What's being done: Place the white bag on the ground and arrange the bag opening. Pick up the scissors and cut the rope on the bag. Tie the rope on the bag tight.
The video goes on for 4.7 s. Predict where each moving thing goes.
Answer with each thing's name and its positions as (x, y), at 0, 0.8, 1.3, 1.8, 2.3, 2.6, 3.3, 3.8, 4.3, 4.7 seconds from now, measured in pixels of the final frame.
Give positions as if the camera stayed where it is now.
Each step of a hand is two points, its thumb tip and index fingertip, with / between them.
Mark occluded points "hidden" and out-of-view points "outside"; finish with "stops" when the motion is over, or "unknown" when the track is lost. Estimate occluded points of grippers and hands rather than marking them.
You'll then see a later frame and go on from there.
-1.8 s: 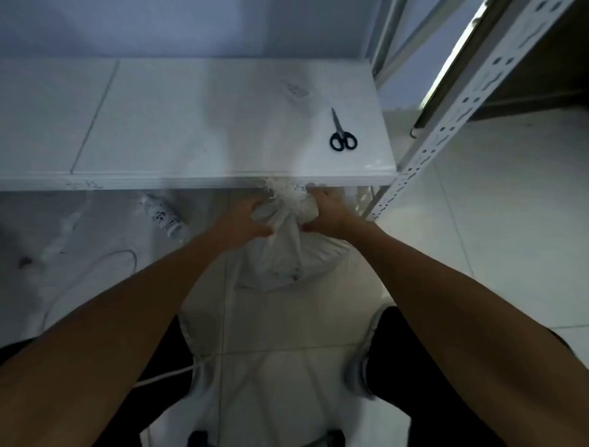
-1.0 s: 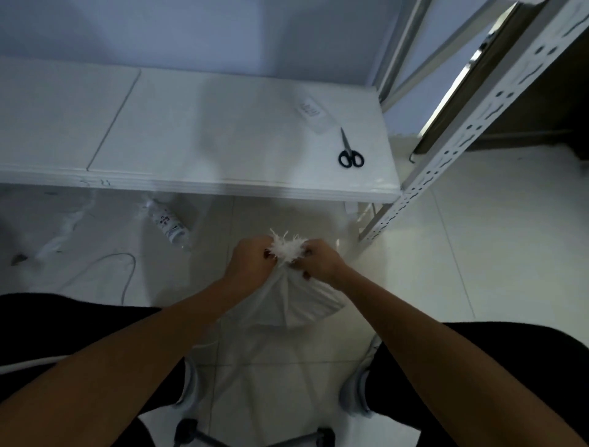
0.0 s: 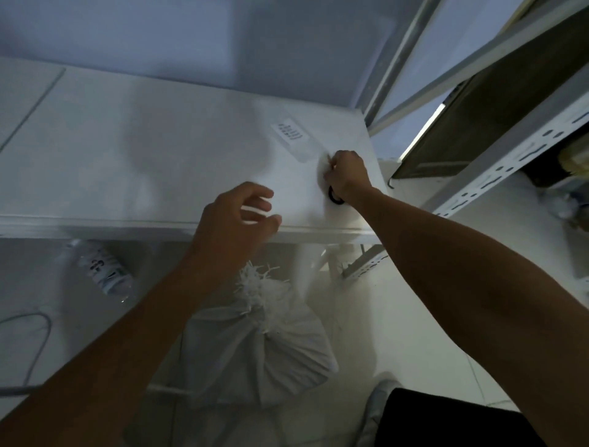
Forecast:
thin white tie cord: hidden hidden (328, 266) (278, 329) (268, 345) (272, 323) (263, 319) (291, 299) hidden hidden
left hand: (280, 215)/(275, 195) (285, 205)/(285, 194) (251, 306)/(251, 262) (247, 337)/(247, 334) (254, 349)/(254, 342) (249, 332)/(247, 328) (249, 330)/(244, 319) (232, 310)/(233, 299) (279, 331)/(261, 307) (265, 322)/(257, 307)
right hand: (332, 171)/(333, 168) (334, 174)/(334, 168) (371, 285)/(371, 287) (300, 344)/(299, 341) (289, 342)/(287, 343) (304, 322)/(305, 329) (284, 315)/(282, 318) (295, 293)/(285, 290) (267, 309)/(264, 307) (277, 314)/(280, 325)

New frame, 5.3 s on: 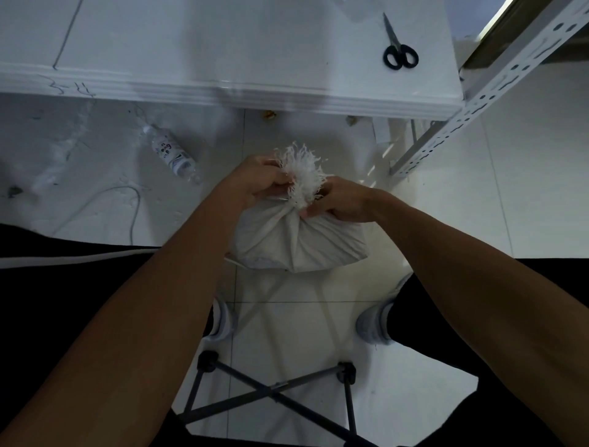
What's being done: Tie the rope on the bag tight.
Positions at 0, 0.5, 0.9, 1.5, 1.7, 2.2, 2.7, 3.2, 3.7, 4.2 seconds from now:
left hand: (291, 183)/(294, 171) (284, 195)/(283, 188) (296, 197)/(288, 203) (318, 218)/(317, 209) (316, 212)/(320, 210) (322, 214)/(327, 210) (324, 216)/(324, 205) (328, 217)/(328, 209) (324, 219)/(331, 215) (317, 222)/(322, 220)
right hand: (302, 218)/(293, 203) (304, 199)/(298, 193) (305, 196)/(301, 194) (309, 204)/(305, 207) (333, 207)/(325, 207) (340, 211)/(336, 210) (331, 215)/(330, 213) (332, 219)/(329, 217) (331, 210)/(328, 209) (327, 217)/(331, 218)

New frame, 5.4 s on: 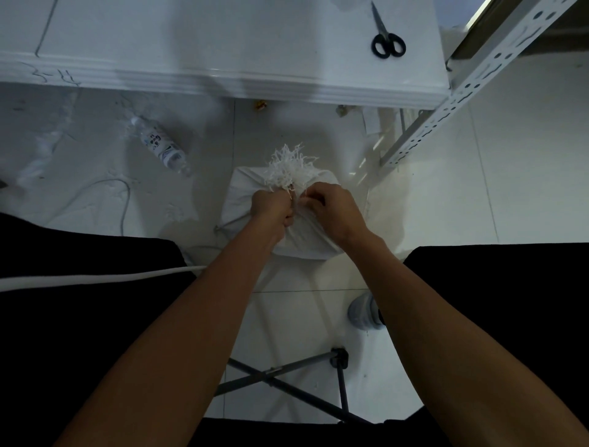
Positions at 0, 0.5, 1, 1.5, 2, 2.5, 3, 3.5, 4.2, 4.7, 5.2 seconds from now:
white woven bag: (290, 210) (289, 213) (291, 213) (291, 218) (292, 219) (293, 221) (294, 219) (293, 221) (298, 220) stops
thin white tie cord: (298, 199) (307, 197) (315, 178) (312, 184) (316, 192) (314, 191) (312, 190) (317, 193) (325, 184) (305, 188) (312, 179)
left hand: (287, 199)/(291, 198) (279, 205)/(283, 200) (286, 201)/(291, 202) (295, 205)/(287, 184) (294, 199)/(282, 182) (312, 200)/(296, 187) (298, 198)/(287, 190) (315, 191)/(299, 192) (314, 177)/(302, 184) (285, 173)/(305, 156) (311, 185)/(320, 169)
right hand: (307, 198)/(304, 201) (324, 204)/(316, 209) (324, 191)/(322, 197) (312, 192)/(312, 198) (306, 199)/(307, 200) (313, 198)/(312, 201) (312, 196)/(311, 201) (316, 195)/(313, 196) (320, 188)/(315, 190) (307, 185)/(314, 187) (313, 181)/(312, 188)

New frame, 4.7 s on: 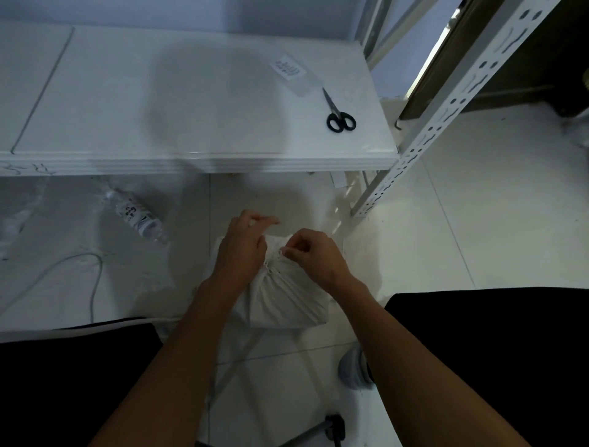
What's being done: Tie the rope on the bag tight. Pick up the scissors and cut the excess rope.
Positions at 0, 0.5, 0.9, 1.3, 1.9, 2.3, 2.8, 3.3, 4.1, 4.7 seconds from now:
white woven bag: (279, 281) (279, 283) (278, 282) (273, 279) (273, 279) (273, 279) (267, 286) (261, 284) (262, 289) (265, 284)
black-handled scissors: (337, 113) (337, 113) (337, 113) (337, 113) (336, 112) (329, 168) (299, 264) (300, 292) (279, 270) (304, 249)
thin white tie cord: (280, 252) (286, 243) (301, 200) (317, 153) hidden hidden hidden (280, 232) (280, 232) hidden
left hand: (260, 240)/(277, 222) (285, 250)/(293, 233) (284, 241)/(283, 237) (311, 162)/(310, 155) (319, 124)/(326, 115) (289, 245)/(290, 236) (266, 258)/(262, 256) (263, 256)/(257, 249) (266, 253)/(256, 251) (271, 240)/(264, 237)
right hand: (282, 249)/(288, 251) (287, 245)/(287, 251) (311, 195)/(314, 209) (325, 153)/(326, 163) (334, 118)/(351, 110) (321, 177)/(330, 191) (308, 274)/(303, 281) (294, 311)/(314, 313) (269, 282)/(285, 293) (288, 257)/(315, 274)

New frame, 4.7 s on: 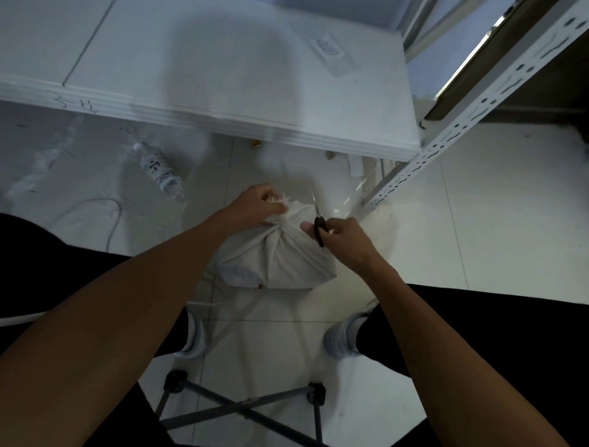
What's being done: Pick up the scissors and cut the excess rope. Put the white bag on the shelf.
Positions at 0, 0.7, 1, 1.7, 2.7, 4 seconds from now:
white woven bag: (276, 247) (291, 244) (291, 244) (291, 244) (276, 242) (334, 107)
black-handled scissors: (318, 219) (330, 177) (351, 140) (363, 114) (363, 115) hidden
left hand: (289, 207)/(282, 204) (335, 156)/(338, 166) (341, 125)/(344, 133) (334, 106)/(335, 99) (241, 214)/(231, 228) (203, 20)/(233, 69)
right hand: (304, 223)/(326, 243) (332, 193)/(334, 189) (367, 161)/(363, 139) (371, 123)/(379, 123) (310, 228)/(318, 239) outside/(434, 61)

